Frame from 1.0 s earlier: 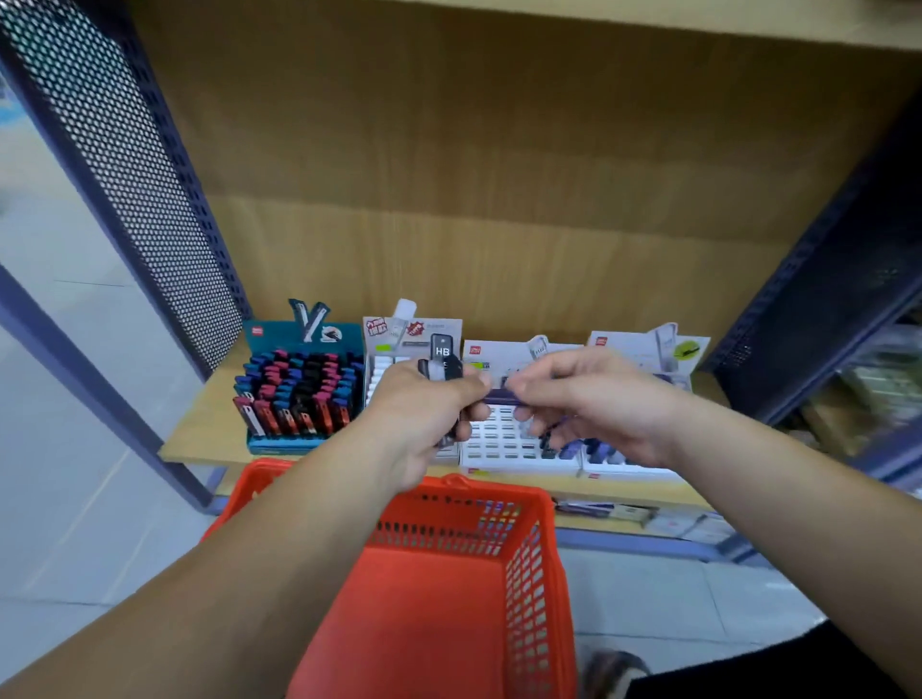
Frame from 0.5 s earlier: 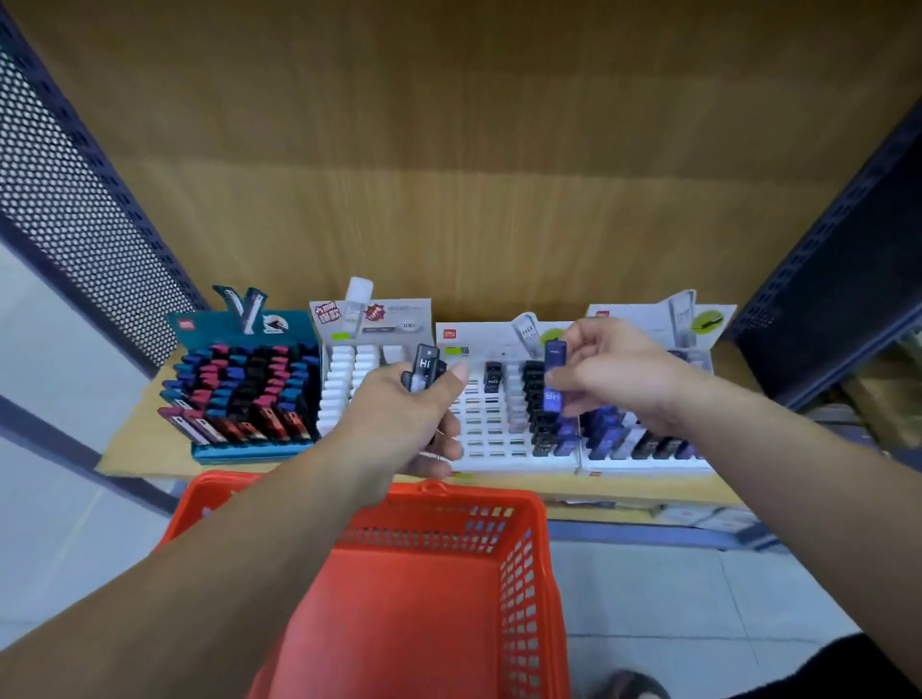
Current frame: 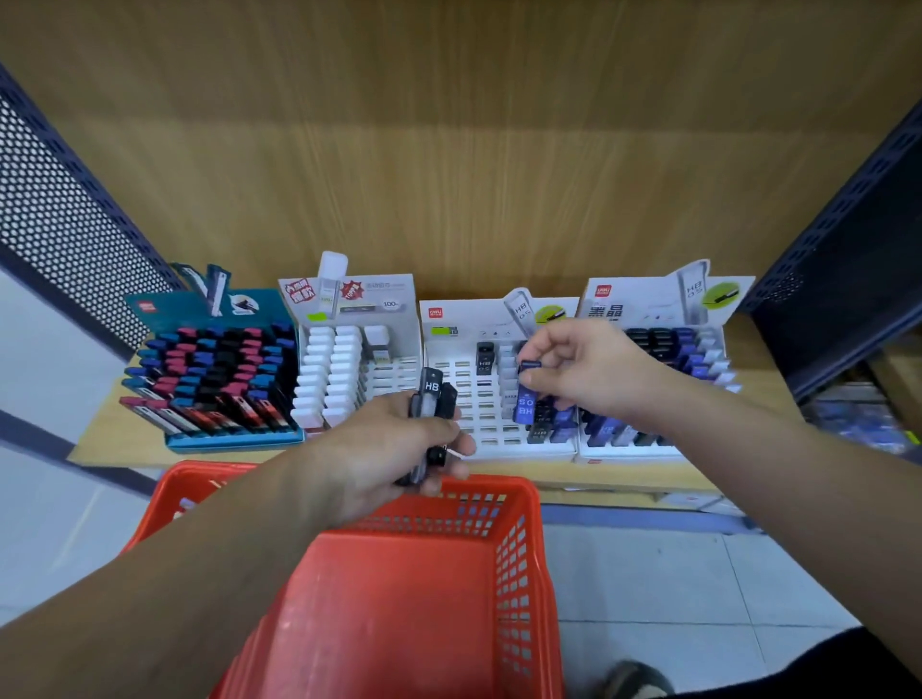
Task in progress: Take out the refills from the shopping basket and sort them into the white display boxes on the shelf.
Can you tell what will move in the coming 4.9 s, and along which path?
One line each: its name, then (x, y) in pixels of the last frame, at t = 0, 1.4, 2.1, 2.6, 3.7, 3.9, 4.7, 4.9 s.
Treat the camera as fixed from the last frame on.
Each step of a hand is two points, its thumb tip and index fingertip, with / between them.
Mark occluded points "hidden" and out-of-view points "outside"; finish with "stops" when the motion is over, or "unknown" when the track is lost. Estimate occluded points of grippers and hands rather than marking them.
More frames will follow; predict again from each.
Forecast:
purple refill case: (527, 395) (577, 343) (508, 343) (500, 341) (501, 366) (496, 345) (538, 349) (549, 350)
black HB refill case: (429, 395) (539, 379) (481, 366) (487, 360) stops
black HB refill case: (447, 404) (453, 397) (434, 385) (439, 383) (484, 380) (489, 374) stops
translucent white refill case: hidden (431, 392) (402, 381) (401, 384) (429, 391) (429, 385) (530, 390) (531, 381)
black HB refill case: hidden (410, 407) (386, 395) (389, 395) (394, 402) (392, 397) (467, 411) (477, 397)
left hand: (455, 427)/(458, 423) (455, 404)/(450, 420) (425, 397)/(419, 404) (420, 402)/(421, 397) (427, 411)/(425, 410) (422, 410)/(424, 397) (470, 367)/(500, 402) (477, 355)/(498, 381)
right hand: (525, 377)/(525, 369) (540, 355)/(541, 340) (489, 357)/(484, 351) (475, 349)/(471, 356) (489, 375)/(488, 378) (468, 354)/(474, 356) (544, 372)/(546, 379) (545, 363)/(544, 372)

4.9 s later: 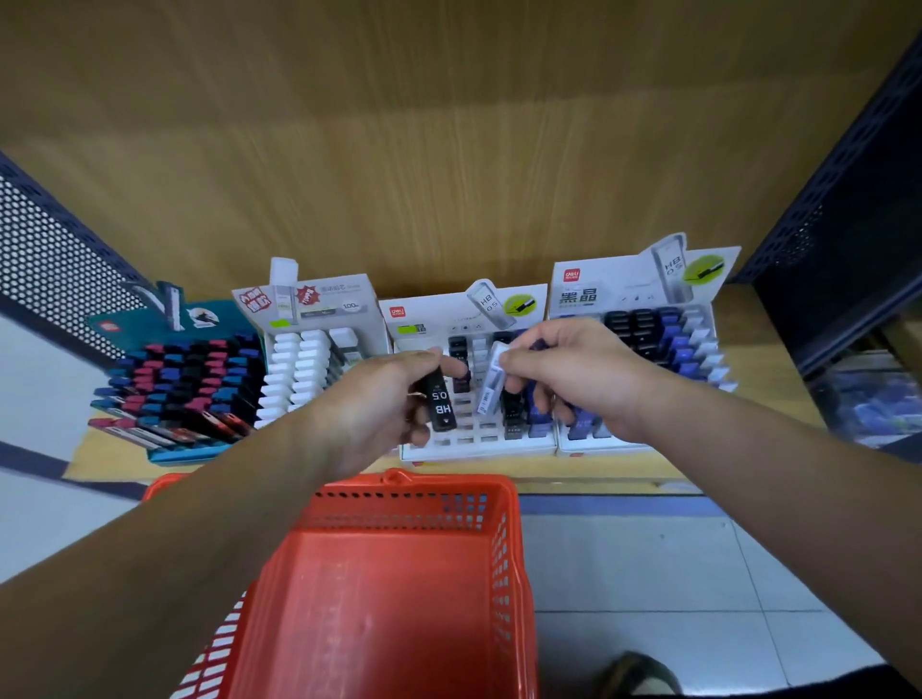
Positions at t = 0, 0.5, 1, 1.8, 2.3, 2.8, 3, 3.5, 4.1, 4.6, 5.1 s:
purple refill case: (514, 344) (544, 345) (545, 351) (550, 391) (544, 403) (546, 405) (537, 401) (493, 388) (481, 420) (486, 427) (490, 432)
translucent white refill case: (493, 379) (503, 372) (503, 376) (468, 395) (481, 424) (485, 415) (487, 407) hidden hidden hidden hidden
black HB refill case: (439, 399) (447, 382) (453, 385) hidden hidden hidden hidden hidden hidden hidden (463, 378)
left hand: (436, 355)/(462, 380) (434, 391)/(445, 400) (442, 389)/(455, 376) (463, 387)/(475, 383) (490, 405)/(463, 406) (483, 406)/(483, 403) (478, 410)/(483, 397) (462, 391)/(466, 382) (470, 404)/(482, 399) (476, 412)/(488, 410) (486, 426)/(493, 422)
right hand: (505, 360)/(506, 369) (512, 348)/(513, 355) (518, 357)/(517, 364) (521, 358)/(508, 365) (539, 374)/(536, 376) (546, 377)/(546, 379) (546, 374)/(548, 370) (521, 387)/(534, 402) (520, 417)/(520, 363) (520, 414)/(519, 365) (523, 405)/(522, 360)

